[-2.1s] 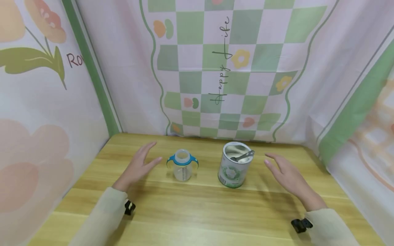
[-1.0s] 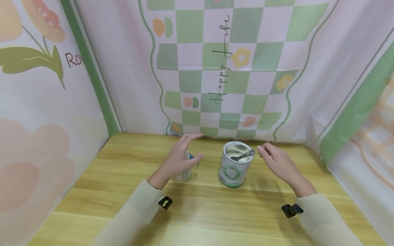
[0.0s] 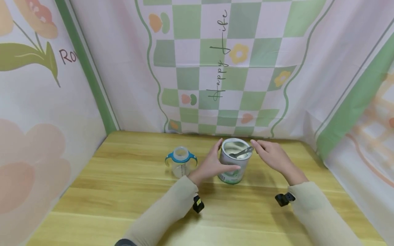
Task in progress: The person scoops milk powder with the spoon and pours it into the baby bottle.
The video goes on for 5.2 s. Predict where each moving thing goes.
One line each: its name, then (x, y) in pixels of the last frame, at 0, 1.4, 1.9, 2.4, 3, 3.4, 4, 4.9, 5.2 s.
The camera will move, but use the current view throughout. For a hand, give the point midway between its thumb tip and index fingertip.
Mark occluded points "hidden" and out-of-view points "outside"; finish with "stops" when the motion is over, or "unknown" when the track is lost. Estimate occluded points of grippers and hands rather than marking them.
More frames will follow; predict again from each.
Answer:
right hand: (264, 149) (253, 147) (249, 148) (246, 152) (246, 150) (254, 148) (259, 147) (262, 146) (263, 146)

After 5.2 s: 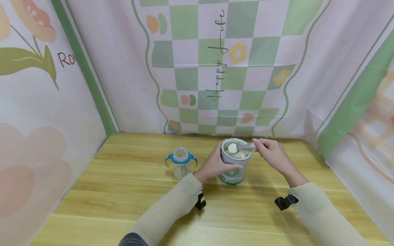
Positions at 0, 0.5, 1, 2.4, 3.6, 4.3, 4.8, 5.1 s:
metal measuring spoon: (243, 147) (243, 147) (242, 144) (215, 137) (193, 143) (189, 148) (187, 150) (186, 151)
left hand: (244, 152) (242, 151) (239, 148) (206, 137) (192, 156) stops
right hand: (263, 146) (264, 145) (263, 143) (237, 136) (213, 143) (207, 148) (204, 151) (202, 151)

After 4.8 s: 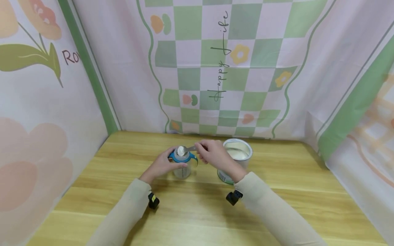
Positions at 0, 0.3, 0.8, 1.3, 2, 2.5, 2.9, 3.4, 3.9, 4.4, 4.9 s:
metal measuring spoon: (188, 149) (188, 150) (187, 151) (187, 152) (186, 153) (187, 151) (188, 146) (193, 144) (197, 145) (206, 141) (217, 137)
left hand: (192, 155) (192, 155) (192, 155) (192, 155) (192, 155) (192, 155) (191, 154) (192, 155) (193, 154) (195, 147) (205, 141)
right hand: (205, 150) (203, 150) (201, 153) (203, 157) (203, 160) (204, 157) (206, 149) (212, 144) (217, 144) (225, 139) (237, 136)

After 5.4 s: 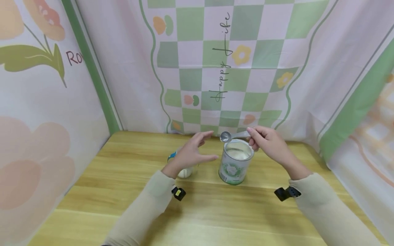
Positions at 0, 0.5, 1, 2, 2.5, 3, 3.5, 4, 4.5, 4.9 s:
metal measuring spoon: (235, 135) (244, 142) (242, 147) (237, 150) (234, 152) (234, 151) (237, 149) (240, 148) (243, 145) (243, 144)
left hand: (224, 144) (234, 149) (239, 151) (244, 152) stops
right hand: (256, 136) (264, 142) (259, 146) (250, 148) (245, 151) (245, 151) (253, 147) (259, 146) (262, 142) (263, 142)

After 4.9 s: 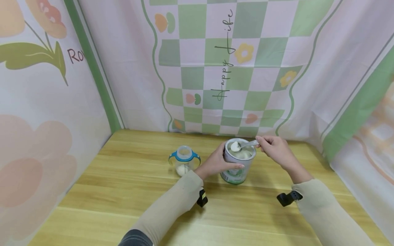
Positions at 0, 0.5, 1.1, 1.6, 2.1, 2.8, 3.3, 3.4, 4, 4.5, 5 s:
metal measuring spoon: (245, 144) (247, 143) (246, 139) (240, 136) (226, 136) (208, 138) (200, 140) (199, 140) (194, 144) (191, 146) (190, 149)
left hand: (246, 152) (246, 151) (242, 147) (234, 142) (223, 138) (203, 139) (194, 148) (194, 150) (194, 154) stops
right hand: (265, 142) (267, 141) (266, 137) (261, 134) (248, 135) (228, 136) (218, 137) (217, 138) (211, 142) (208, 144) (203, 147)

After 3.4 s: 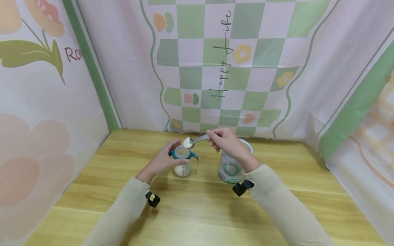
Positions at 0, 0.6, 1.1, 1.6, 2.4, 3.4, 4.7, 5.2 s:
metal measuring spoon: (197, 139) (192, 143) (189, 146) (188, 148) (187, 151) (187, 150) (188, 147) (190, 148)
right hand: (215, 138) (209, 142) (205, 144) (201, 146) (202, 156) (204, 158) (206, 148) (209, 147)

